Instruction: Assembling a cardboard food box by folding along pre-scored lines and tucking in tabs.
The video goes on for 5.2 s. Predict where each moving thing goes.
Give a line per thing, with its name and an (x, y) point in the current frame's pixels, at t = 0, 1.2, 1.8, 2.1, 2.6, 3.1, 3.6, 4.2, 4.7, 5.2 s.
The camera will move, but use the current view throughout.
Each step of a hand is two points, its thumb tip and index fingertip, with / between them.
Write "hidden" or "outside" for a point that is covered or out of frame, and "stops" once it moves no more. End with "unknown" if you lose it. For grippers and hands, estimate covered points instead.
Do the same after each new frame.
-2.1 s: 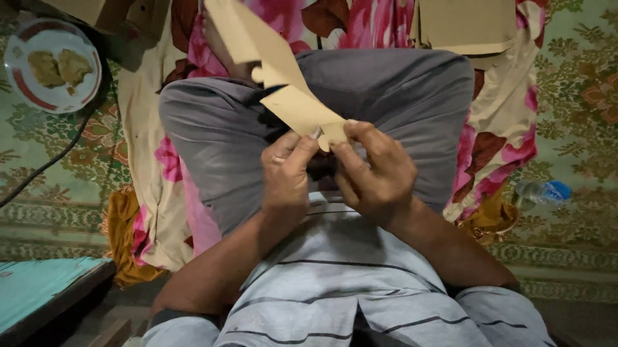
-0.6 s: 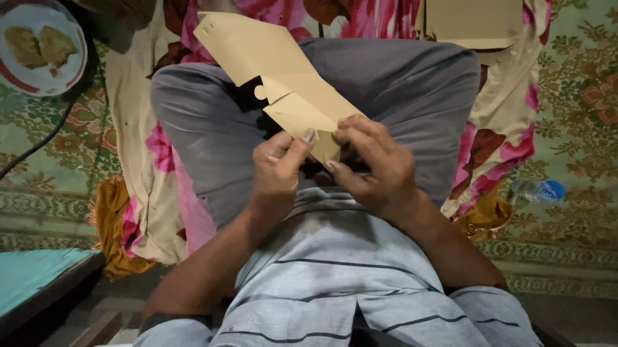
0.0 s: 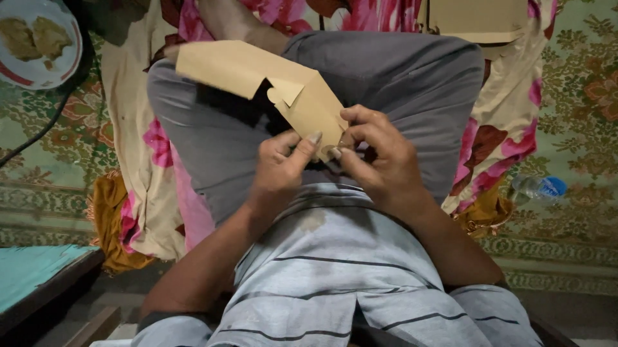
left hand: (322, 135)/(324, 155) (317, 134)/(314, 160) (317, 138)/(317, 157) (319, 149)/(318, 150) (316, 158)/(317, 150) (321, 159)/(321, 149) (305, 142)/(310, 157) (311, 144)/(313, 148) (315, 151)/(316, 151) (308, 143)/(309, 164)
right hand: (337, 151)/(344, 149) (338, 147)/(341, 149) (339, 145)/(343, 147) (339, 146)/(342, 148) (340, 144)/(346, 149) (346, 143)/(354, 151) (340, 146)/(342, 151) (349, 144)/(352, 151) (347, 148)/(351, 154) (343, 147)/(351, 155)

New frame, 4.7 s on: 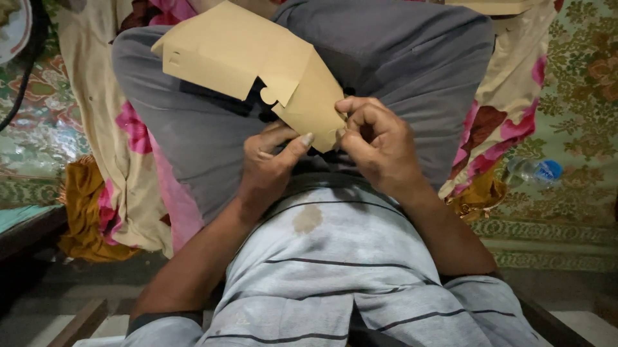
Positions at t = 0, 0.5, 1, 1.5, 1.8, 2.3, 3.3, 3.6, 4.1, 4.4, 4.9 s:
left hand: (311, 138)/(312, 138) (303, 129)/(304, 151) (306, 127)/(309, 147) (298, 121)/(304, 145) (302, 121)/(306, 142) (301, 121)/(306, 143) (303, 117)/(308, 142) (299, 115)/(307, 140) (305, 117)/(310, 140) (300, 114)/(307, 137) (306, 115)/(312, 132)
right hand: (345, 135)/(350, 141) (340, 133)/(349, 142) (336, 134)/(342, 137) (330, 138)/(336, 133) (333, 136)/(338, 135) (331, 138)/(336, 135) (333, 129)/(332, 127) (333, 129)/(339, 130) (332, 131)/(336, 131) (332, 125)/(337, 118) (330, 124)/(336, 122)

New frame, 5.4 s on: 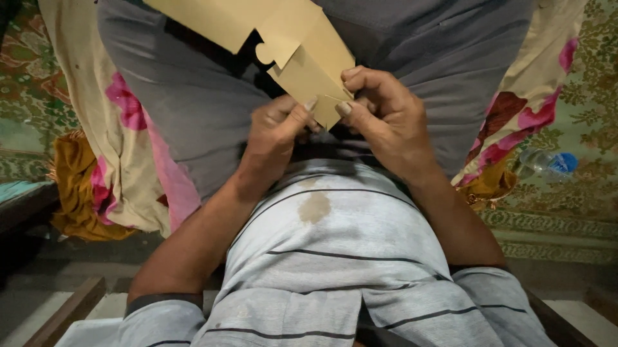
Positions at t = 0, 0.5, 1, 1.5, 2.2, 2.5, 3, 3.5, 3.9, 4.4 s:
tan cardboard food box: (277, 23) (274, 24) (270, 26) (270, 29) (263, 21) (262, 24) (264, 30) (267, 36) (269, 39) (263, 46)
left hand: (309, 99)/(316, 117) (320, 108)/(321, 111) (313, 112)/(314, 109) (303, 121)/(308, 94) (308, 101)/(307, 96) (308, 101)/(306, 93) (308, 108)/(307, 95) (312, 118)/(309, 104) (318, 119)/(316, 103) (318, 135)/(318, 108)
right hand: (345, 105)/(351, 86) (341, 105)/(343, 92) (352, 91)/(350, 91) (352, 91)/(355, 74) (365, 93)/(369, 81) (348, 105)/(351, 99) (340, 108)/(344, 109) (342, 108)/(347, 110) (343, 119)/(347, 126) (341, 120)/(343, 130)

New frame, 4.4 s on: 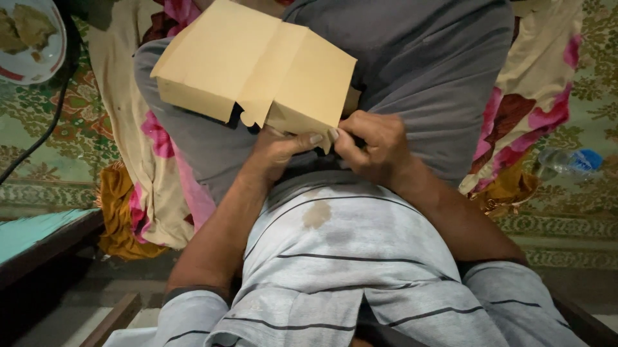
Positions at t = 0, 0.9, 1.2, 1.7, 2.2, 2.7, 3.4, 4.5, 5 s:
tan cardboard food box: (259, 69) (255, 67) (252, 66) (254, 67) (282, 81) (279, 64) (335, 121) (318, 103) (309, 103)
left hand: (317, 144)/(315, 119) (316, 136)/(317, 118) (314, 133)/(317, 117) (313, 133)/(315, 122) (341, 153)/(323, 131) (314, 131)/(305, 114) (274, 83)/(271, 85) (238, 65)/(247, 70) (235, 106)/(253, 95)
right hand: (332, 127)/(335, 136) (326, 131)/(338, 144) (324, 139)/(338, 152) (317, 142)/(339, 154) (407, 84)/(381, 101) (430, 61)/(400, 77) (400, 59)/(388, 35) (382, 94)/(382, 42) (375, 108)/(375, 68)

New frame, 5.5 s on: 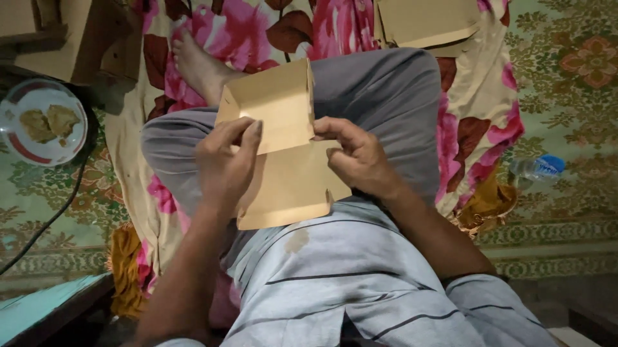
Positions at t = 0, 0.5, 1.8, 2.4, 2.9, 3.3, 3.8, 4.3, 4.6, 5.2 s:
tan cardboard food box: (282, 149) (276, 161) (270, 120) (271, 146) (279, 162) (271, 153) (259, 124) (240, 124) (240, 133) (246, 134)
left hand: (258, 124)/(258, 124) (297, 91)/(289, 123) (271, 71)/(264, 101) (256, 119)/(269, 132) (275, 137)/(278, 150) (258, 124)/(268, 150) (240, 116)/(252, 147) (225, 127)/(247, 152) (224, 136)/(241, 146) (238, 141)/(252, 144)
right hand: (329, 154)/(315, 125) (318, 166)/(301, 149) (315, 153)/(303, 141) (320, 154)/(310, 145) (306, 169)/(298, 151) (302, 211)/(312, 164) (301, 198)/(331, 126) (317, 161)/(302, 150) (302, 178)/(289, 166) (268, 162)/(258, 147)

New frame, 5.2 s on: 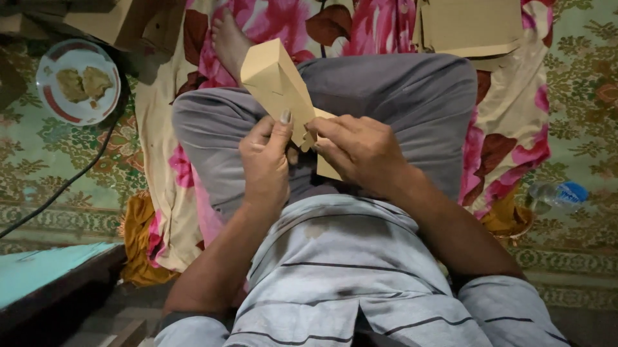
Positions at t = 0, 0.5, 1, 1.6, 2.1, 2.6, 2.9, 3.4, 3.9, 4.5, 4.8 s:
left hand: (287, 118)/(298, 123) (291, 121)/(299, 131) (292, 125)/(298, 137) (298, 128)/(296, 134) (288, 123)/(292, 138) (290, 123)/(293, 139) (293, 126)/(297, 140) (287, 125)/(294, 131) stops
right hand: (316, 141)/(309, 125) (319, 143)/(312, 138) (321, 142)/(319, 143) (314, 143)/(312, 137) (315, 138)/(313, 137) (315, 129)/(314, 128) (318, 131)/(315, 130) (309, 137)/(310, 138) (322, 133)/(318, 130) (314, 133)/(313, 125) (315, 120)/(312, 115)

